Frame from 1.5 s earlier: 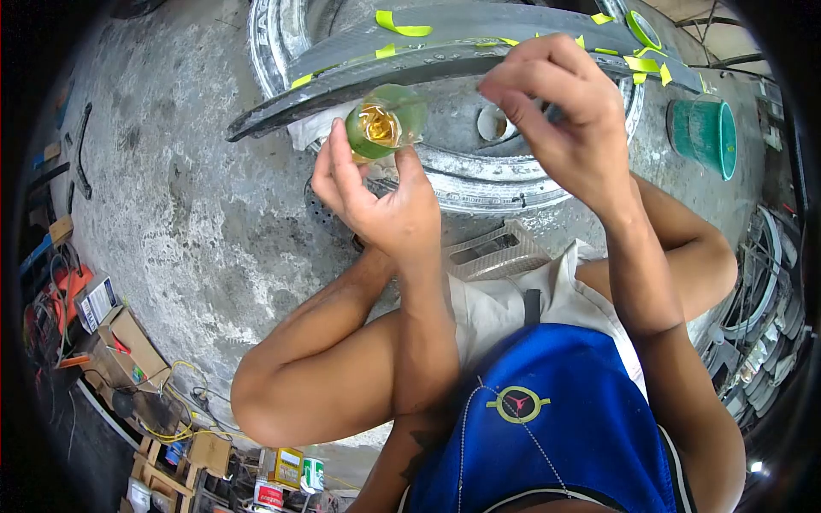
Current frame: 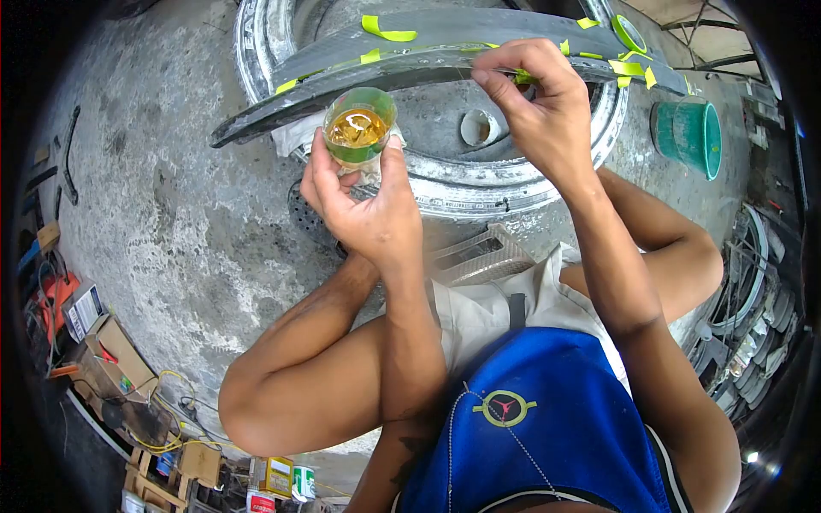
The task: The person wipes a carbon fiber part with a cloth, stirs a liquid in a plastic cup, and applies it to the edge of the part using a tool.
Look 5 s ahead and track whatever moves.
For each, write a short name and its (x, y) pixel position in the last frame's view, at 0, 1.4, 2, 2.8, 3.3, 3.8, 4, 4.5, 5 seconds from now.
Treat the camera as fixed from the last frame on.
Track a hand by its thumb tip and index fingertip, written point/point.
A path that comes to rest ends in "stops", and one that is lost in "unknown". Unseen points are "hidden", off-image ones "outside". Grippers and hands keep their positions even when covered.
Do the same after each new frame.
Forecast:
green plastic cup: (359, 126) (366, 126) (358, 129) (291, 174) (292, 172) (281, 181) (282, 179) stops
metal spatula with green-taped handle: (494, 72) (459, 75) (472, 70) (379, 93) (380, 88) (347, 117) (355, 118) (356, 115) (369, 103)
left hand: (391, 142)/(323, 133) (398, 144)/(325, 130) (390, 144)/(324, 136) (330, 155)/(275, 173) (329, 154)/(276, 171) (319, 160)/(273, 176) stops
right hand: (479, 72)/(477, 59) (475, 80)/(474, 71) (481, 77)/(483, 65) (392, 99)/(384, 86) (389, 95)/(380, 85) (363, 131)/(366, 120) (369, 131)/(373, 120) (371, 129)/(375, 118) (381, 117)/(387, 104)

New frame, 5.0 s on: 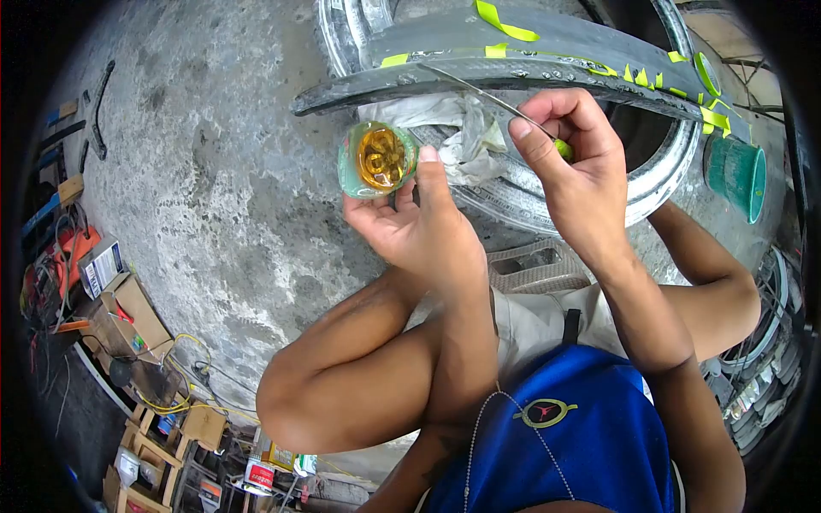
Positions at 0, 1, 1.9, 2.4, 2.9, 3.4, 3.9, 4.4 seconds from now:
green plastic cup: (377, 159) (378, 160) (376, 157) (373, 161) (365, 164) (318, 171) (313, 178) (318, 174)
metal spatula with green-taped handle: (498, 103) (472, 115) (440, 154) (428, 144) (482, 149) (462, 122) (386, 94) (386, 99)
left hand: (427, 149)/(363, 156) (427, 150)/(363, 156) (401, 159)/(316, 171) (396, 157)/(316, 167) (388, 167)/(304, 176) (365, 162)/(291, 183) (356, 165)/(302, 181) (363, 160)/(308, 175)
right hand: (510, 122)/(516, 109) (487, 145)/(492, 131) (506, 169)/(472, 151) (506, 162)/(465, 144) (506, 165)/(505, 135) (493, 142)/(485, 127) (406, 109)/(403, 93) (397, 112)/(388, 92)

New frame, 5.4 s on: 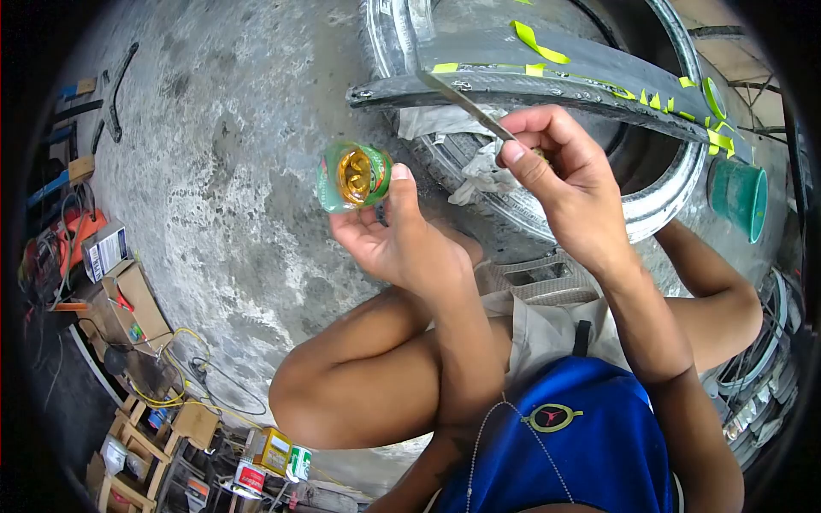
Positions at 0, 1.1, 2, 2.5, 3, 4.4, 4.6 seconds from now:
green plastic cup: (354, 176) (360, 171) (359, 171) (364, 170) (367, 166) stops
metal spatula with green-taped handle: (485, 119) (436, 121) (403, 131) (461, 120) (514, 128) (469, 126) (467, 127)
left hand: (403, 166)/(345, 170) (408, 161)/(352, 165) (400, 163)/(355, 168) (411, 161)/(355, 165) (413, 159)/(357, 160) stops
right hand: (504, 148)/(499, 126) (467, 150)/(461, 122) (432, 161)/(423, 130) (488, 158)/(488, 129) (530, 161)/(533, 135) (491, 167)/(495, 138) (493, 164)/(495, 137)

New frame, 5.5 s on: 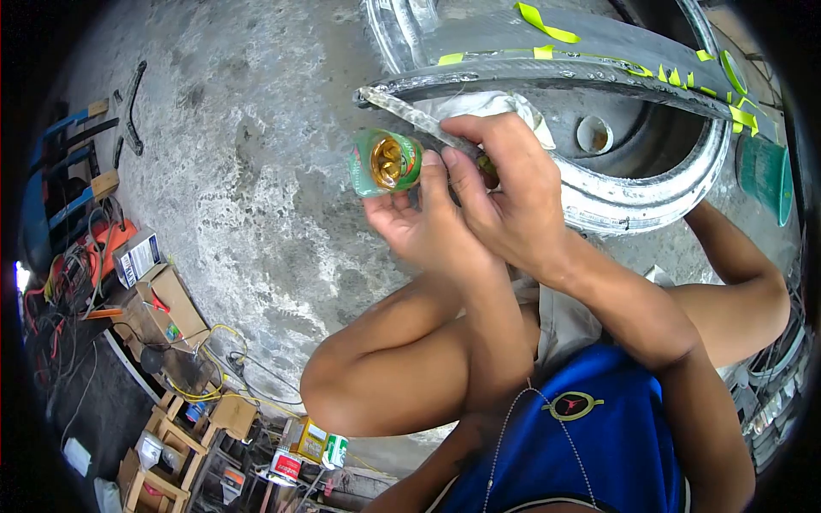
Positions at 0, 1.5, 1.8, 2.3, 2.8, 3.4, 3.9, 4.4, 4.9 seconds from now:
green plastic cup: (386, 162) (391, 160) (394, 155) (397, 155) (496, 132) (473, 121) (470, 118) stops
metal spatula with green-taped handle: (430, 126) (511, 114) (518, 109) (554, 108) (533, 136) (611, 128) (629, 104) stops
left hand: (428, 154)/(377, 159) (436, 151)/(379, 156) (441, 147)/(385, 152) (443, 147)/(377, 157) (517, 146)/(449, 126) (499, 134)/(419, 129) (498, 131)/(417, 129) (496, 134)/(419, 129) (493, 135)/(413, 131)
right hand: (458, 154)/(451, 123) (532, 149)/(533, 120) (537, 147)/(539, 116) (579, 136)/(576, 113) (590, 170)/(569, 145) (651, 161)/(640, 135) (649, 132)/(644, 109) stops

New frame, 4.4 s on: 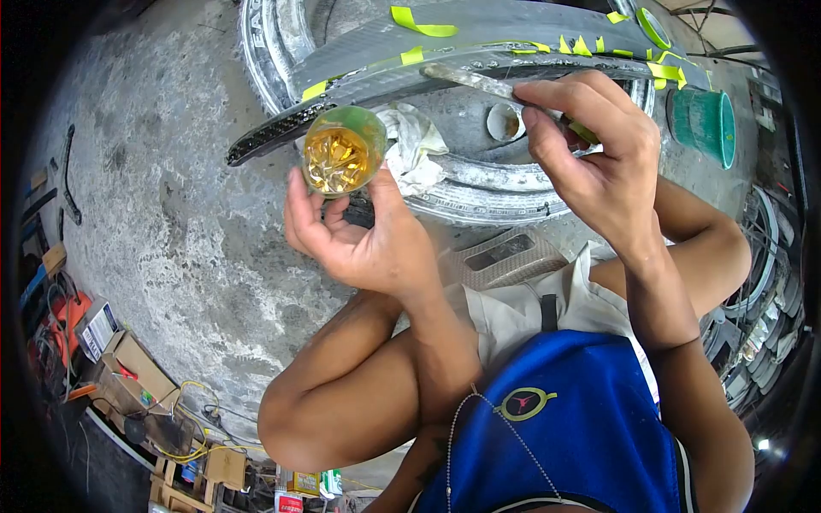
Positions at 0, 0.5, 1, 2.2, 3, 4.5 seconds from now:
green plastic cup: (344, 150) (341, 151) (337, 154) (323, 163) (315, 169) (291, 185)
metal spatula with green-taped handle: (504, 91) (506, 92) (455, 99) (476, 92) (466, 107) (410, 131)
left hand: (375, 156)/(294, 173) (372, 158)/(291, 174) (369, 160)/(287, 177) (356, 166)/(278, 189) (352, 167)/(279, 192) (335, 173)/(274, 202)
right hand: (535, 116)/(522, 94) (534, 115)/(523, 93) (487, 121)/(475, 101) (507, 123)/(500, 101) (493, 134)/(486, 109) (436, 159)/(429, 133)

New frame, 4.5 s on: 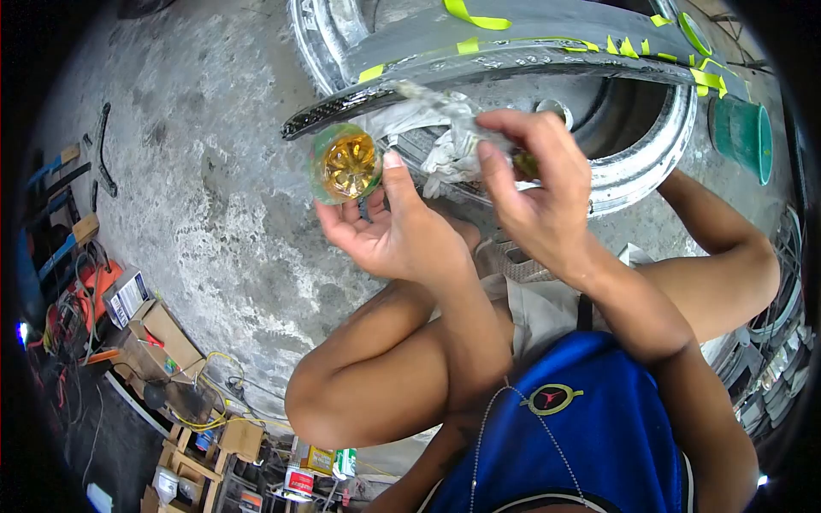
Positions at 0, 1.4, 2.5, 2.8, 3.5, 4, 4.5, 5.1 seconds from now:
green plastic cup: (345, 163) (450, 138) (377, 141) (371, 146) (370, 146) (366, 146) stops
metal spatula with green-taped handle: (467, 118) (520, 155) (546, 100) (515, 109) (507, 109) (523, 112) (449, 121) (468, 120)
left hand: (390, 153)/(326, 179) (455, 145)/(401, 137) (426, 144)/(348, 157) (420, 144)/(342, 159) (421, 142)/(343, 159) (416, 142)/(337, 161) (411, 147)/(339, 167) (413, 146)/(339, 167)
right hand: (490, 147)/(486, 121) (552, 168)/(538, 148) (561, 118)/(548, 105) (536, 137)/(531, 113) (526, 136)/(522, 111) (536, 142)/(540, 118) (472, 151)/(469, 122) (490, 151)/(487, 123)

